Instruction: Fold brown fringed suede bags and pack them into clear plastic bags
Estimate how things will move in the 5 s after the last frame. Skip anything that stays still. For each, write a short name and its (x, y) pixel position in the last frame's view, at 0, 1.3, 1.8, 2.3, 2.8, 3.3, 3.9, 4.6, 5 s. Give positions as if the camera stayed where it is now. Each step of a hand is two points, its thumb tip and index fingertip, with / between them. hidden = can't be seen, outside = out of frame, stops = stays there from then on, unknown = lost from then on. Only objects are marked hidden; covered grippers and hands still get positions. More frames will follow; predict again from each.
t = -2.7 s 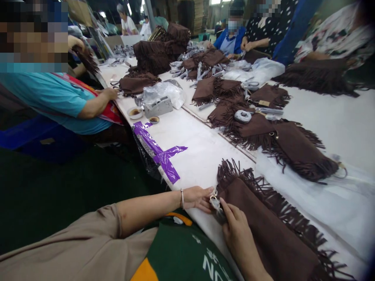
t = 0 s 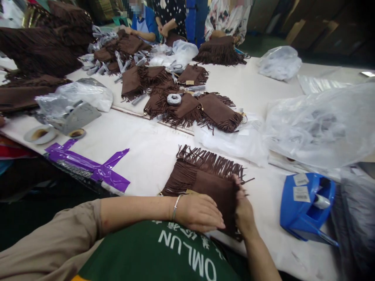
brown fringed suede bag: (208, 191) (203, 188) (202, 196) (198, 177) stops
clear plastic bag: hidden hidden hidden (239, 142) (238, 145) (235, 142) (240, 139) (237, 138) (253, 141)
left hand: (212, 228)/(222, 232) (201, 155)/(205, 164) (185, 211)/(193, 213) (219, 152)/(222, 147) (222, 141)/(221, 143) (234, 144)/(226, 141) (236, 136)/(226, 135) (231, 128)/(231, 129) (245, 115)/(246, 115)

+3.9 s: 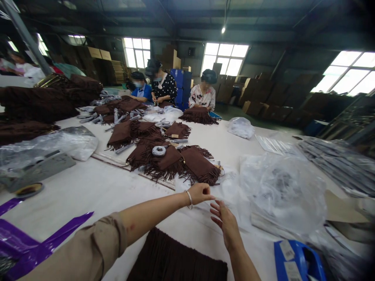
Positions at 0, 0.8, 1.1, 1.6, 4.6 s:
brown fringed suede bag: (176, 261) (176, 261) (176, 261) (176, 261) (203, 265)
clear plastic bag: (220, 201) (217, 199) (231, 207) (215, 215) (190, 278)
left hand: (216, 199)/(207, 196) (211, 188)/(211, 188) (220, 179)/(221, 178) (172, 204)/(176, 203) (127, 226)/(130, 234)
right hand: (222, 203)/(216, 202) (220, 201)/(221, 210) (228, 225)/(228, 226) (257, 274)/(252, 247) outside/(249, 275)

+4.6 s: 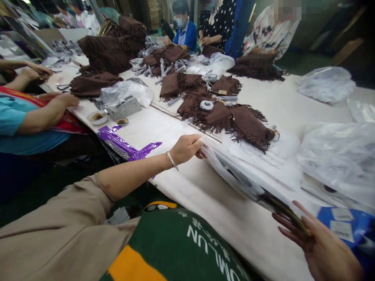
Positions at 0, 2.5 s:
brown fringed suede bag: (252, 187) (240, 180)
left hand: (204, 142)/(205, 149) (191, 196)/(202, 193)

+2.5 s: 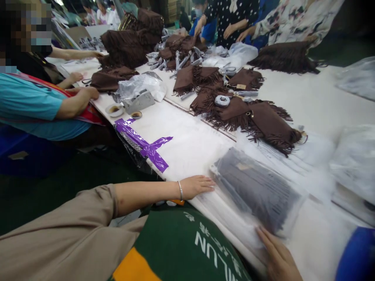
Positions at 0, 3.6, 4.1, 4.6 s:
clear plastic bag: hidden (244, 180) (255, 198) (254, 202)
small clear plastic packet: hidden outside (246, 246) (263, 209)

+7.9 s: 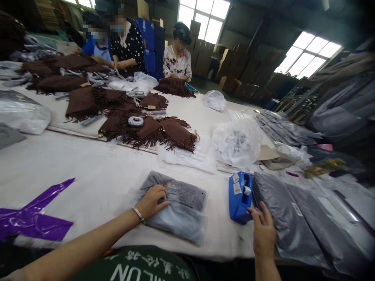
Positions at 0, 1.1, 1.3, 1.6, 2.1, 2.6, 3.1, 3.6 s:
brown fringed suede bag: (174, 207) (174, 207) (168, 201) (168, 211) (169, 212) (175, 202) (167, 205) (197, 197)
clear plastic bag: (173, 209) (171, 202) (171, 201) (171, 212) (171, 212) (175, 202) (167, 205) (196, 198)

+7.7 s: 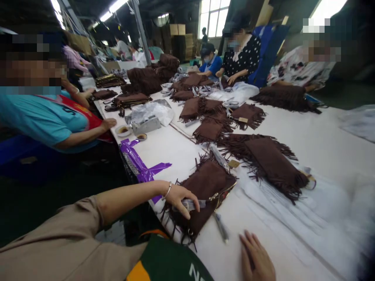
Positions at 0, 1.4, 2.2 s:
brown fringed suede bag: (204, 190) (201, 196) (198, 204)
coiled strap in gray wrap: (192, 205) (274, 240) (228, 219)
left hand: (189, 223)/(200, 213) (220, 199)/(222, 196) (218, 216)/(229, 201)
right hand: (242, 252)/(241, 240) (283, 239)/(294, 235) (229, 228)/(243, 219)

